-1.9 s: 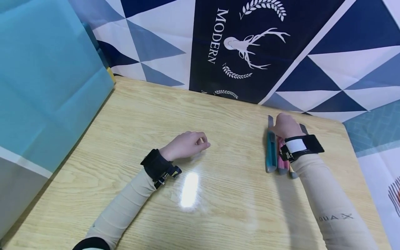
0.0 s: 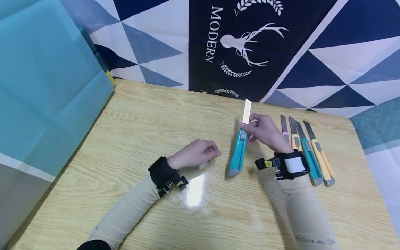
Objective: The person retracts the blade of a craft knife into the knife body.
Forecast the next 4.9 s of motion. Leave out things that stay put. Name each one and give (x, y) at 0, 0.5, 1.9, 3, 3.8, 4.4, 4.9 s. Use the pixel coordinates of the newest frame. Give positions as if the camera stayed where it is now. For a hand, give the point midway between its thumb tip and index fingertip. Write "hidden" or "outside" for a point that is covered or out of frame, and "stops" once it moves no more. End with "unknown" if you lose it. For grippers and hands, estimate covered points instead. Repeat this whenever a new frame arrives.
teal craft knife: (240, 147) (232, 146) (232, 145) (231, 145) (235, 141) stops
left hand: (226, 153) (233, 166) stops
right hand: (248, 125) (242, 125) (240, 133) (237, 134) (242, 134) (240, 136) (239, 137)

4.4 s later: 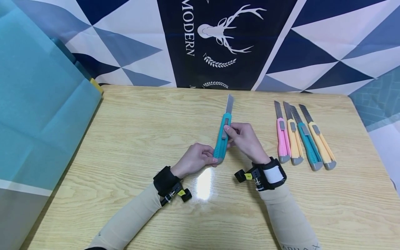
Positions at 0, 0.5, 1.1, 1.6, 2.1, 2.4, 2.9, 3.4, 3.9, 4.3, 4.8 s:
right hand: (230, 129) (228, 131) (228, 131) (228, 132) (227, 133) (227, 134) (225, 136) (225, 137) stops

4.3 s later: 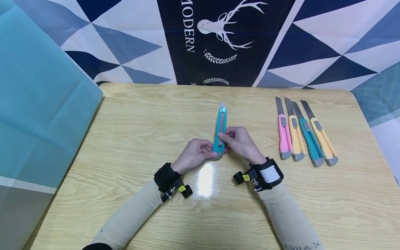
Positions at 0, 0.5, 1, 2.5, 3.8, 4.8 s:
teal craft knife: (220, 132) (220, 132) (220, 132) (215, 133) (209, 131) (189, 126)
left hand: (223, 153) (223, 153) (223, 153) (220, 148) (213, 142) (193, 134)

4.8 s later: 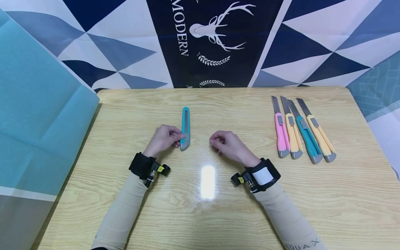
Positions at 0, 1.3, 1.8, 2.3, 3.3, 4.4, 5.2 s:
pink craft knife: (281, 131) (281, 131) (281, 131) (281, 131) (281, 132) (266, 124) (229, 127)
left hand: (190, 136) (189, 131) (189, 131) (191, 126) (236, 164) (232, 161) (229, 150)
right hand: (217, 142) (217, 143) (227, 134) (289, 115) (289, 129) (274, 127) (236, 133)

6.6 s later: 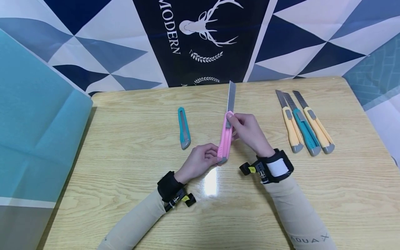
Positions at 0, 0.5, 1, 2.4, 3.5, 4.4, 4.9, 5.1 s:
right hand: (234, 121) (234, 121) (233, 121) (232, 121) (229, 123) (227, 125) (229, 130) (228, 130)

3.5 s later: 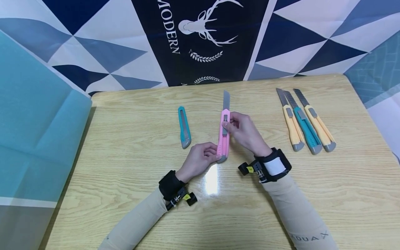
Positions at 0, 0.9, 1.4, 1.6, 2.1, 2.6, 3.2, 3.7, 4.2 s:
right hand: (230, 123) (228, 125) (229, 130) (229, 130) (228, 131) (227, 133) (226, 137) (228, 140) (227, 141)

